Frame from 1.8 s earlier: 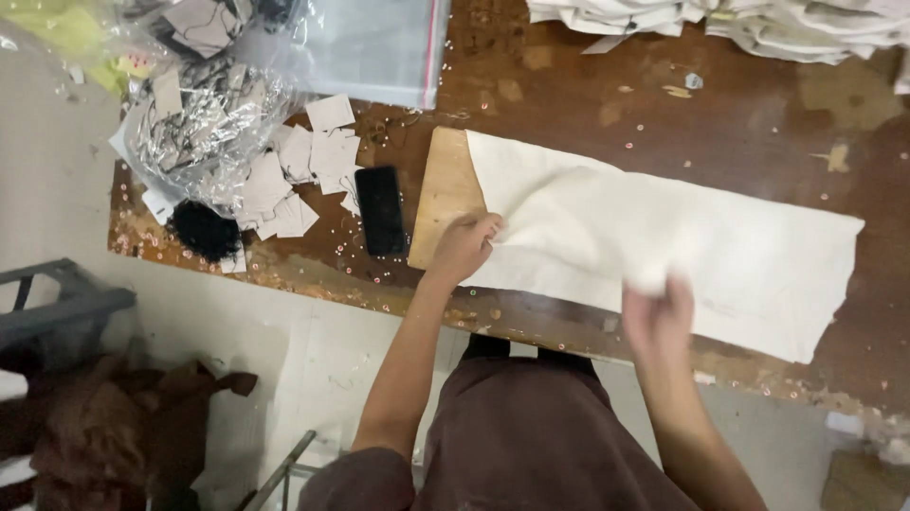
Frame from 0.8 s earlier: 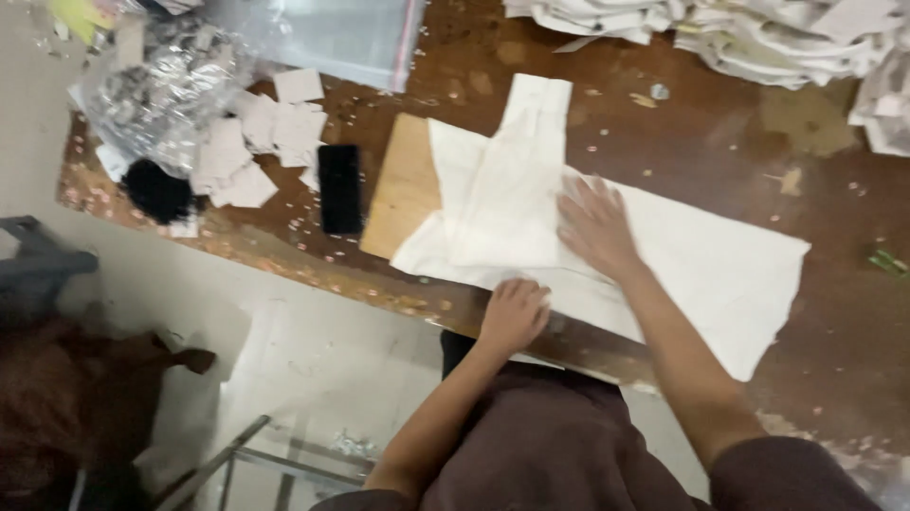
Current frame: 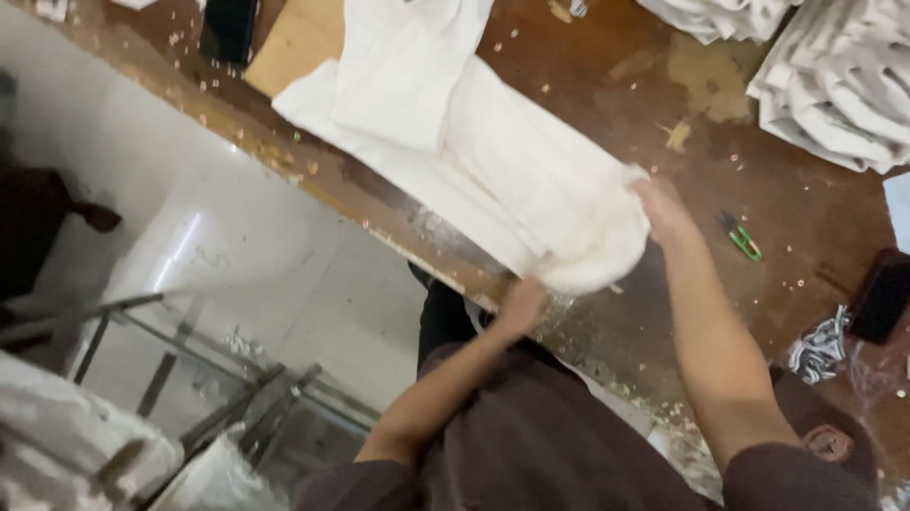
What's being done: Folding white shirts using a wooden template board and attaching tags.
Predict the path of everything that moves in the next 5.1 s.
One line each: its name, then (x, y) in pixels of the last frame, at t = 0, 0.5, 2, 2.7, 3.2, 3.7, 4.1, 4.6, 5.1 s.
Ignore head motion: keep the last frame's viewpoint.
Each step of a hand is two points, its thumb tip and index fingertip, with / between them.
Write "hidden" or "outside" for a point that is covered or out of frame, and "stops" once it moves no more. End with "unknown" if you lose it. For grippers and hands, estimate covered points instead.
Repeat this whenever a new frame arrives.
white shirt: (476, 159) (439, 132) (394, 121) (395, 114) (393, 104) (335, 41) (317, 1) (313, 15) (313, 15)
wooden template board: (296, 45) (296, 45) (483, 199) (466, 193) (600, 204) (653, 145) stops
left hand: (549, 283)/(558, 266) (490, 250)/(462, 232) (344, 209)/(345, 197) (363, 180)/(353, 180) (359, 164)/(356, 176) (246, 50)/(251, 59) outside outside outside
right hand: (623, 185)/(626, 182) (562, 219)/(549, 198) (446, 91)/(437, 86) (464, 205)/(463, 215) (636, 256)/(648, 260) (303, 62)/(329, 30) outside outside outside

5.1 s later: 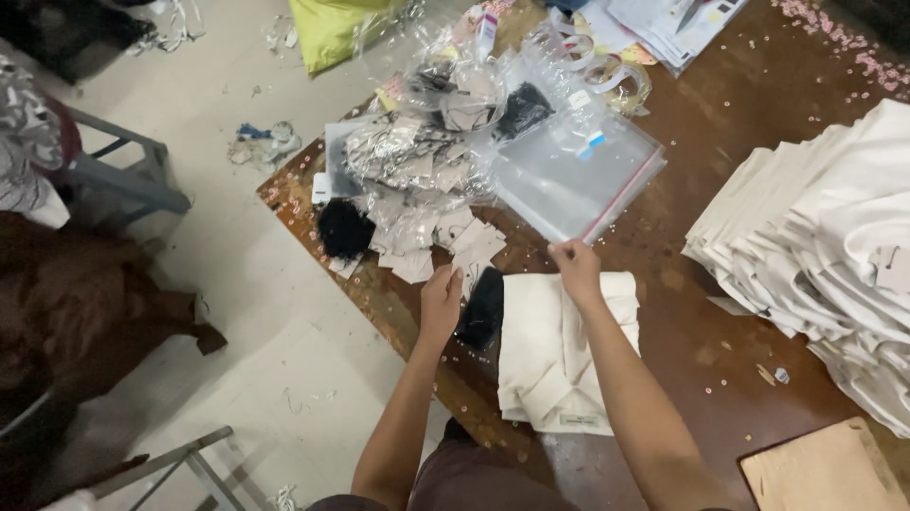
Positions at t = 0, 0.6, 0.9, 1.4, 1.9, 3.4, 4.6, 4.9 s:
white shirt: (566, 352) (566, 352) (566, 352) (566, 352) (566, 352) (566, 352) (583, 407) (582, 409)
beige paper tag: (458, 280) (578, 487) outside outside outside outside outside outside
black tag string: (563, 251) (607, 430) outside outside (621, 501) (603, 508) (616, 493) (606, 491)
left hand: (460, 273)/(466, 273) (570, 491)/(576, 472) outside outside outside/(558, 479) outside (589, 487)/(591, 491) (606, 486)/(604, 483)
right hand: (553, 246)/(557, 252) (588, 472)/(565, 449) outside outside (617, 509)/(621, 494) (607, 481)/(604, 458) (614, 504)/(617, 499) (597, 493)/(610, 489)

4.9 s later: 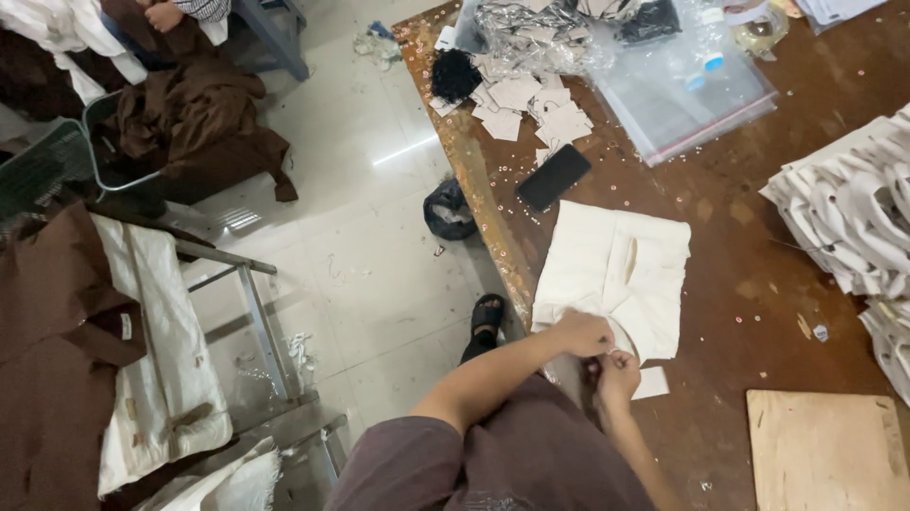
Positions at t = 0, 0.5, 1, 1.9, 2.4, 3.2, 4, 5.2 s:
white shirt: (613, 280) (611, 279) (614, 282) (614, 283) (614, 283) (619, 273) (627, 252) outside
beige paper tag: (651, 383) hidden hidden (603, 372) (597, 371) (578, 356) (627, 268) outside
black tag string: (609, 355) (607, 350) (607, 349) (608, 346) (605, 348) hidden outside outside
left hand: (611, 345)/(609, 347) (609, 341)/(599, 340) (610, 309)/(606, 308) (614, 349)/(636, 332) (612, 350)/(633, 327) (574, 326)/(588, 309) (590, 278)/(553, 261) outside
right hand: (600, 352)/(612, 353) (599, 354)/(615, 346) (613, 385)/(609, 376) (616, 355)/(614, 349) (617, 353)/(618, 350) (587, 364)/(594, 362) (661, 275)/(692, 283) unknown

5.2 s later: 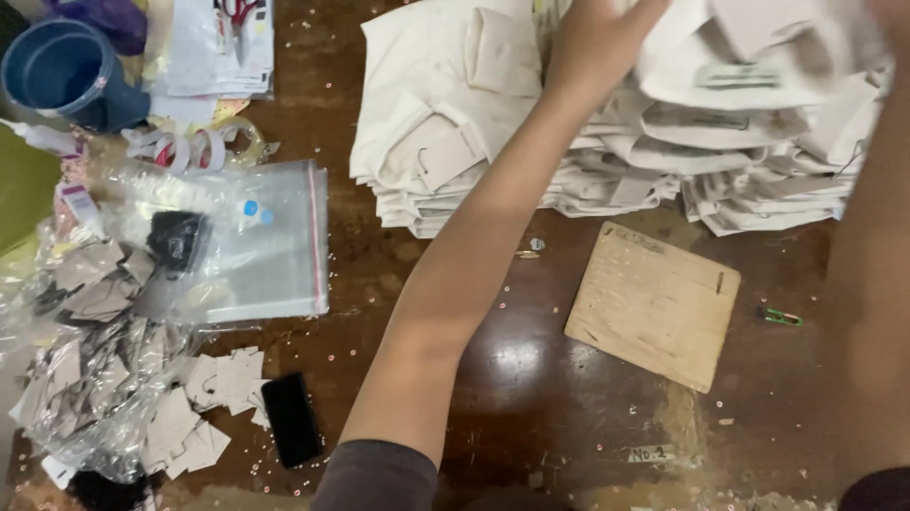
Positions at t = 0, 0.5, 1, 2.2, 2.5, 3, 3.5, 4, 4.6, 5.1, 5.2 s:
white shirt: (739, 43) (724, 75) (708, 110) hidden hidden hidden hidden hidden hidden hidden hidden
beige paper tag: (761, 20) (695, 1) hidden hidden hidden hidden hidden hidden hidden hidden hidden
white shirt: hidden hidden hidden outside outside outside outside outside outside (647, 449) (615, 438)
left hand: (655, 4)/outside (626, 92)/(621, 78) outside outside outside outside outside outside outside outside outside

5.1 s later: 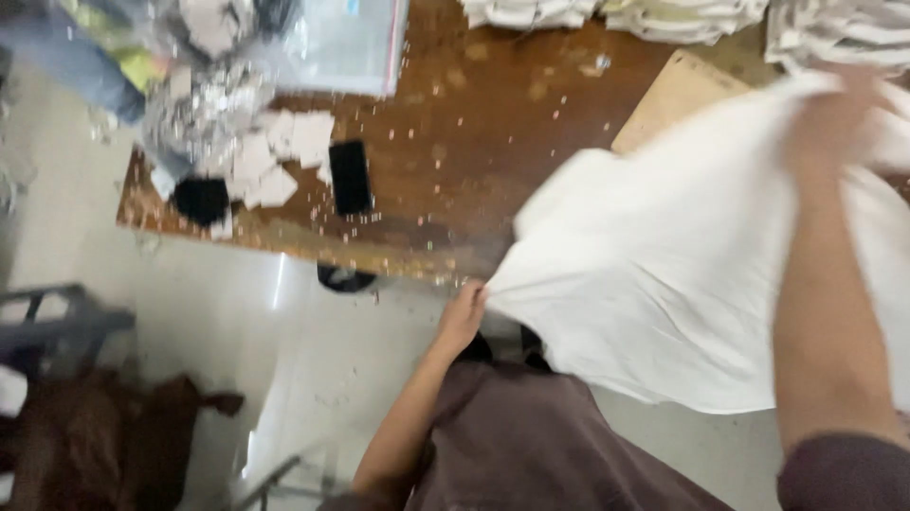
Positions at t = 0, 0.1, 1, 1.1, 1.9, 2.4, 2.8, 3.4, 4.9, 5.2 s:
wooden template board: (675, 94) (675, 94) (675, 94) (675, 94) (774, 64) (848, 128) (670, 163) (467, 203) (439, 182) (439, 182)
white shirt: (682, 263) (658, 229) (621, 180) (625, 173) (619, 182) (604, 179) (613, 184) (602, 205) (616, 212) (616, 195)
left hand: (482, 297)/(481, 293) (454, 290)/(453, 288) (553, 128)/(541, 112) (586, 136)/(576, 119) (672, 197)/(680, 168) (527, 196)/(529, 175) (476, 255)/(470, 230) (398, 237)/(393, 228) (422, 239)/(413, 228) (443, 290)/(434, 286)
right hand: (810, 127)/(817, 105) (675, 79)/(697, 46) (704, 124)/(716, 114) (761, 97)/(754, 91) (831, 65)/(827, 63) (886, 124)/(890, 121) unknown

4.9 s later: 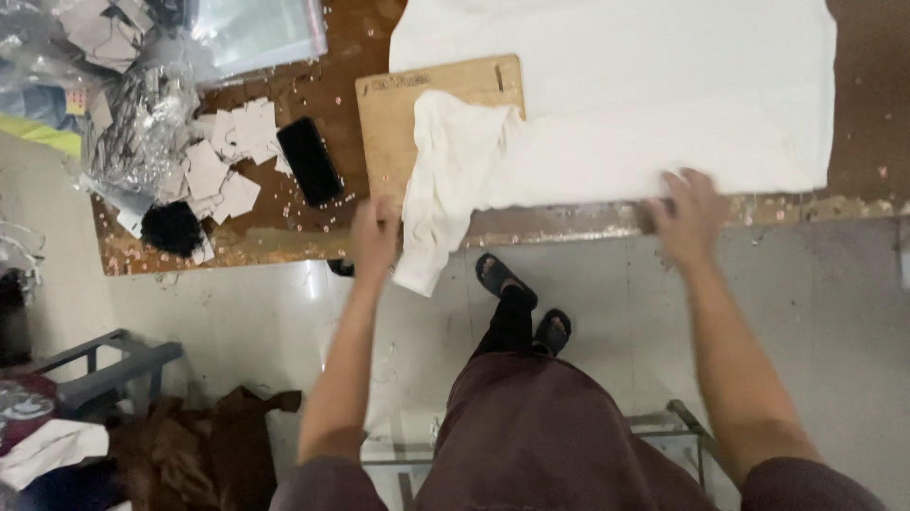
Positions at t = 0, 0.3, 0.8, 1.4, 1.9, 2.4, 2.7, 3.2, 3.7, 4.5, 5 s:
white shirt: (611, 114) (609, 92) (605, 60) (598, 51) (598, 74) (594, 106) (579, 92) (573, 99) (592, 111) (595, 141) (582, 147)
left hand: (395, 209)/(384, 198) (440, 255)/(431, 253) (469, 122)/(473, 132) outside (442, 112)/(439, 107) (446, 150)/(442, 138) (440, 124)/(439, 142) (452, 154)/(448, 141) (548, 145)/(533, 132) (793, 197)/(797, 159) (705, 203)/(677, 205)
right hand: (654, 197)/(666, 174) (664, 203)/(678, 194) (604, 13)/outside outside (766, 106)/(754, 99) outside (632, 179)/(617, 170) (462, 63)/(464, 28) (659, 74)/(654, 48) (779, 75)/(766, 70) (768, 122)/(730, 123)

